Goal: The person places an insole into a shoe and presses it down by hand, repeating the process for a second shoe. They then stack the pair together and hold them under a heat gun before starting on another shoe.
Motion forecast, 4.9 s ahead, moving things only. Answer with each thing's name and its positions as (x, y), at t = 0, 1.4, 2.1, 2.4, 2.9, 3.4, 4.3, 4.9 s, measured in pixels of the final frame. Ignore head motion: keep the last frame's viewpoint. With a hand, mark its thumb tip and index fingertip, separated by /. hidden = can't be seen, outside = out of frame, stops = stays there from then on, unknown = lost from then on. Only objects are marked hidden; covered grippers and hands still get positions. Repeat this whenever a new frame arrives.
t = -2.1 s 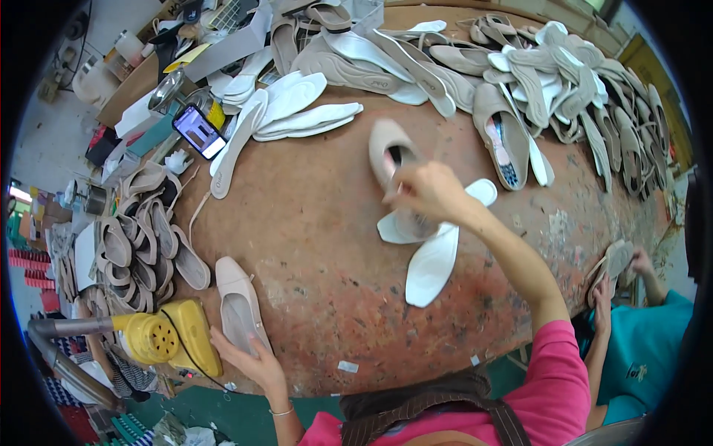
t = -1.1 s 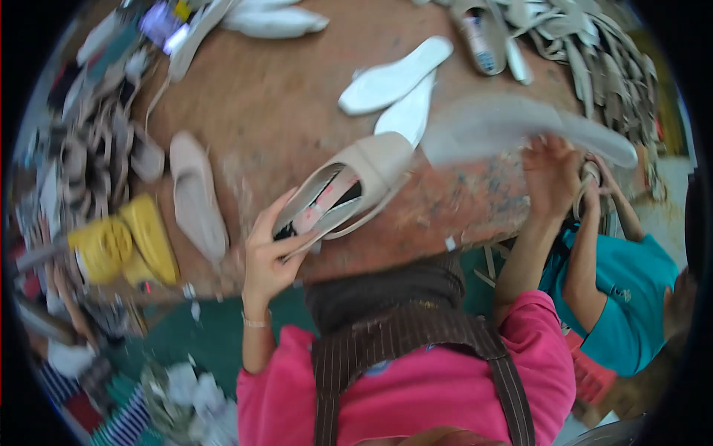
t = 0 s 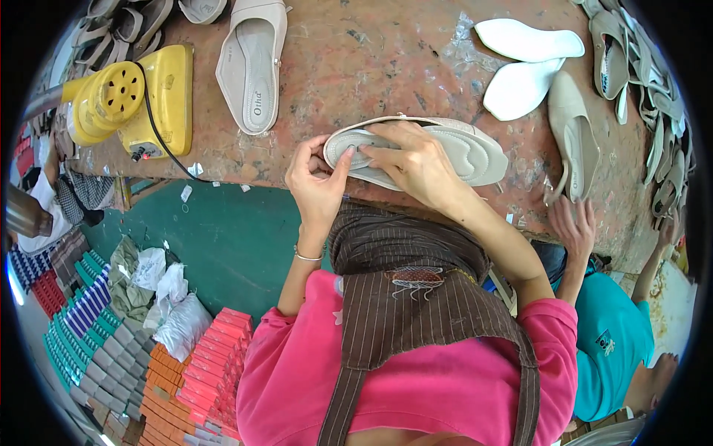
beige shoe with loose strap: (410, 152) (443, 121) (446, 118) (444, 116) (448, 133) (420, 120) (328, 39) (395, 69)
beige slingback shoe: (252, 65) (252, 65) (252, 65) (252, 65) (252, 65) (252, 65) (252, 65) (266, 67)
beige slingback shoe: (574, 134) (574, 134) (574, 134) (574, 134) (557, 130) (580, 110) (490, 127) (503, 126)
beige insole with white underside: (421, 155) (432, 141) (443, 129) (440, 132) (444, 151) (414, 143) (325, 67) (389, 86)
left hand: (345, 150)/(329, 138) (435, 218)/(441, 184) (436, 215)/(440, 181) (441, 215)/(442, 175) (416, 155)/(400, 123) (377, 127)/(380, 117) (273, 64)/(277, 54) (256, 97)/(254, 82)
right hand: (378, 164)/(367, 150) (434, 157)/(436, 132) (428, 137)/(443, 100) (430, 113)/(435, 101) (577, 157)/(586, 153) (571, 142)/(560, 137) (497, 158)/(496, 157) (503, 158)/(499, 153)

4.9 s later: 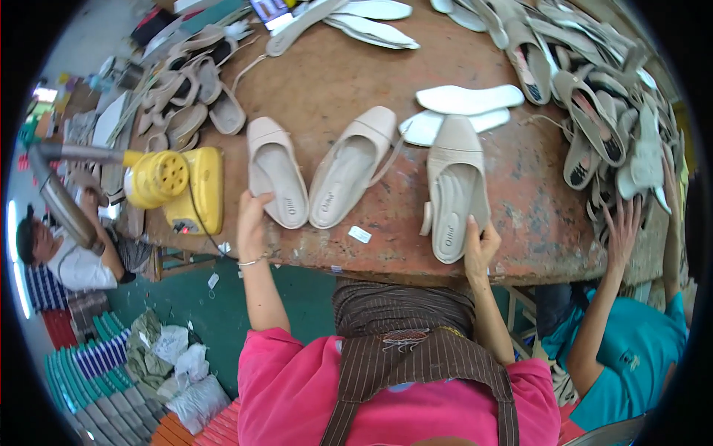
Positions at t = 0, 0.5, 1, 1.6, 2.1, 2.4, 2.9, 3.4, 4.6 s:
beige shoe with loose strap: (351, 167) (351, 167) (351, 167) (346, 168) (292, 166) (304, 162) (298, 161) stops
beige slingback shoe: (275, 172) (266, 233) (260, 214) (254, 194) stops
beige slingback shoe: (456, 187) (284, 185) (229, 201) (237, 198) stops
beige slingback shoe: hidden hidden (593, 118) (593, 118) (593, 118) (598, 131) (402, 152) (385, 202) (375, 215)
beige insole with white underside: (343, 181) (343, 181) (343, 181) (345, 181) hidden hidden hidden hidden (301, 172)
beige insole with white underside: (469, 99) (469, 99) (469, 90) (494, 144) (548, 110) (586, 125) (419, 244) (517, 245) (409, 199)
left hand: (268, 195)/(267, 183) (264, 246)/(275, 207) (226, 212)/(215, 207) (313, 192)/(304, 161) (277, 186)/(256, 166) (328, 184)/(297, 160) (379, 169)/(379, 160) (355, 206)/(352, 189) (358, 245)/(327, 219)
right hand: (467, 216)/(465, 213) (336, 213)/(339, 204) (453, 116)/(462, 108) (500, 163)/(512, 137) (547, 156)/(553, 145) (592, 155)/(597, 147) (411, 249)/(411, 217) (514, 236)/(496, 213) (395, 225)/(386, 214)

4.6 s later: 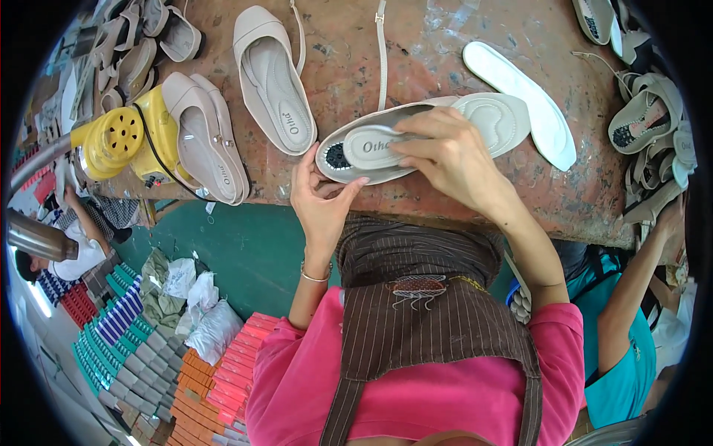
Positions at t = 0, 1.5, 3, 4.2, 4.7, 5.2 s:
beige slingback shoe: (384, 145) (410, 128) (429, 100) (187, 137) (192, 140) (192, 140)
beige slingback shoe: hidden hidden hidden (643, 111) (493, 116) (463, 148)
beige insole with white underside: (437, 134) (424, 122) (428, 120) (190, 148) (192, 156) (192, 156)
beige insole with white underside: (521, 103) (521, 103) (521, 103) (632, 136) (565, 216) (572, 191)
left hand: (362, 177)/(321, 144) (378, 177)/(372, 188) (442, 207)/(442, 171) (224, 180)/(202, 173) (443, 150)/(452, 130) (445, 152)/(462, 136)
right hand: (411, 158)/(399, 144) (447, 87)/(448, 66) (424, 93)/(428, 83) (620, 145)/(620, 133) (566, 207)/(570, 170) (583, 184)/(560, 149)

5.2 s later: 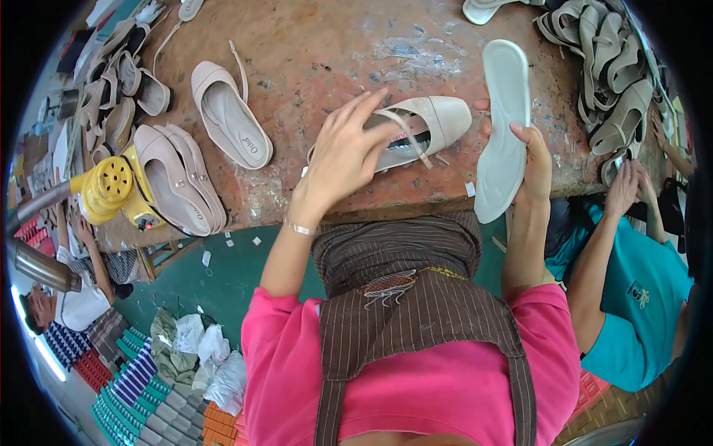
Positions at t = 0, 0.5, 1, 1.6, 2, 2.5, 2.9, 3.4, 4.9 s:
beige slingback shoe: (396, 134) (381, 144) (377, 150) (385, 146) (402, 126) (401, 108) (403, 106) (406, 105) (407, 112)
beige insole with white underside: (504, 130) (423, 132) (393, 142) (396, 143) (400, 119) (396, 123) (402, 122) (407, 117) (408, 129)
left hand: (381, 142)/(392, 123) (323, 165)/(302, 144) (331, 162)/(317, 152) (317, 151)/(317, 153) (381, 186)/(368, 196) (418, 204)/(413, 170) (418, 203)/(412, 170) (418, 203)/(414, 179) (252, 168)/(231, 167)
right hand: (515, 121)/(484, 102) (404, 159)/(388, 135) (365, 167)/(354, 157) (384, 173)/(364, 159) (413, 85)/(413, 59) (405, 124)/(398, 87) (398, 117)/(397, 97) (391, 127)/(391, 94) (532, 126)/(529, 126)

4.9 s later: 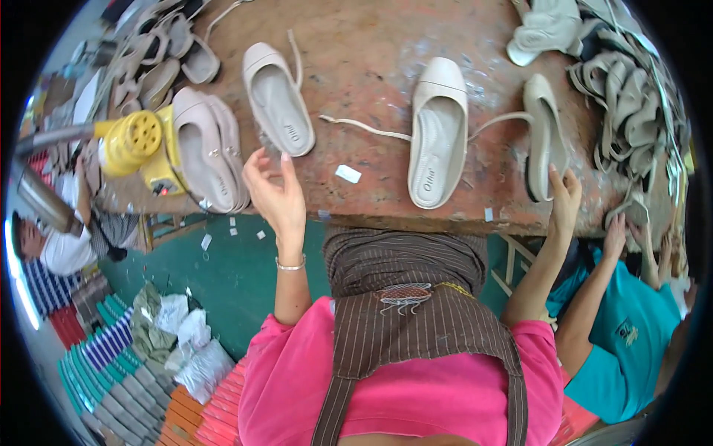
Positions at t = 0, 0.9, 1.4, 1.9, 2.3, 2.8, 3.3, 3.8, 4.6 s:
beige slingback shoe: (235, 145) (236, 138) hidden hidden hidden (232, 224) (232, 270) (199, 292) (160, 279)
beige slingback shoe: (225, 147) (230, 143) hidden hidden hidden (232, 191) (217, 234) (190, 264) (150, 255)
beige slingback shoe: (203, 151) (208, 150) (252, 177) (245, 172) (239, 167) (229, 160) (203, 210) (176, 244) (138, 245)
beige slingback shoe: (438, 134) (436, 140) (239, 148) (259, 152) (271, 155) (268, 115) (225, 169) (194, 205) (148, 215)
beige slingback shoe: (544, 136) (459, 123) (239, 126) (257, 159) (273, 140) (243, 97) (204, 160) (169, 196) (127, 217)
left hand: (287, 157)/(265, 151) (217, 173)/(211, 167) (275, 197)/(260, 188) (262, 195)/(268, 186) (270, 197)/(254, 183) (226, 243)/(235, 197) (249, 276)/(239, 236) (228, 287)/(217, 248) (157, 296)/(155, 264)
right hand: (550, 164)/(546, 164) (467, 159)/(463, 153) (268, 129)/(267, 118) (306, 196)/(287, 152) (318, 217)/(308, 170) (301, 215)/(297, 168) (249, 247)/(248, 216) (210, 258)/(193, 246) (299, 166)/(294, 167)

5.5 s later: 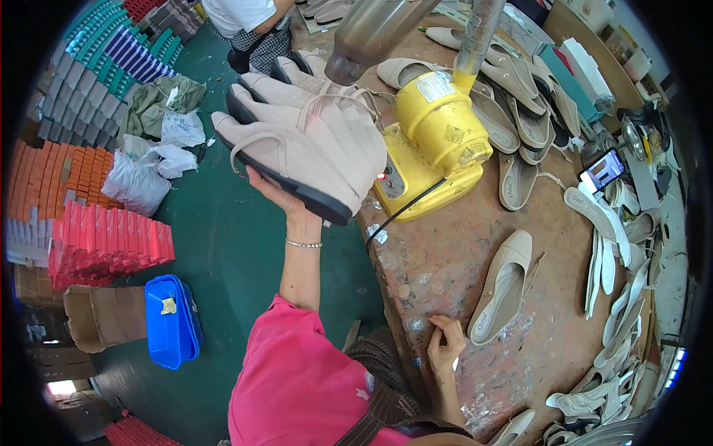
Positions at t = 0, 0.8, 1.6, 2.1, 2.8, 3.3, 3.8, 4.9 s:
beige shoe with loose strap: (500, 288) (500, 288) (500, 288) (500, 288) (482, 262) (503, 293) stops
beige slingback shoe: (281, 167) (248, 243) (615, 169) (516, 86) (620, 296) (620, 296) (620, 296) hidden
beige slingback shoe: (303, 134) (266, 217) hidden hidden (606, 258) (606, 258) (606, 258) hidden
beige slingback shoe: (310, 109) (279, 190) hidden hidden (591, 230) (591, 230) (591, 230) hidden
beige slingback shoe: (324, 91) (305, 163) hidden hidden hidden hidden hidden hidden
beige slingback shoe: (342, 89) (326, 141) hidden hidden hidden hidden hidden hidden
beige slingback shoe: (513, 429) (513, 429) (513, 429) (513, 429) (494, 424) (508, 375) (498, 367) (492, 342)
beige slingback shoe: hidden hidden hidden hidden hidden outside (494, 445) (500, 338)
beige insole with white underside: (498, 301) (498, 301) (498, 301) (498, 301) (475, 271) (494, 297) stops
left hand: (241, 166)/(264, 134) (229, 191)/(248, 162) (503, 89)/(503, 73) (505, 89)/(485, 53) (458, 247)/(479, 221) (487, 347)/(504, 326) (490, 361)/(493, 352) (478, 336)/(482, 320)
right hand: (440, 329)/(434, 320) (439, 327)/(433, 320) (422, 328)/(422, 320) (424, 319)/(426, 311) outside (526, 426)/(532, 423) (487, 443)/outside (522, 415)/(530, 411)

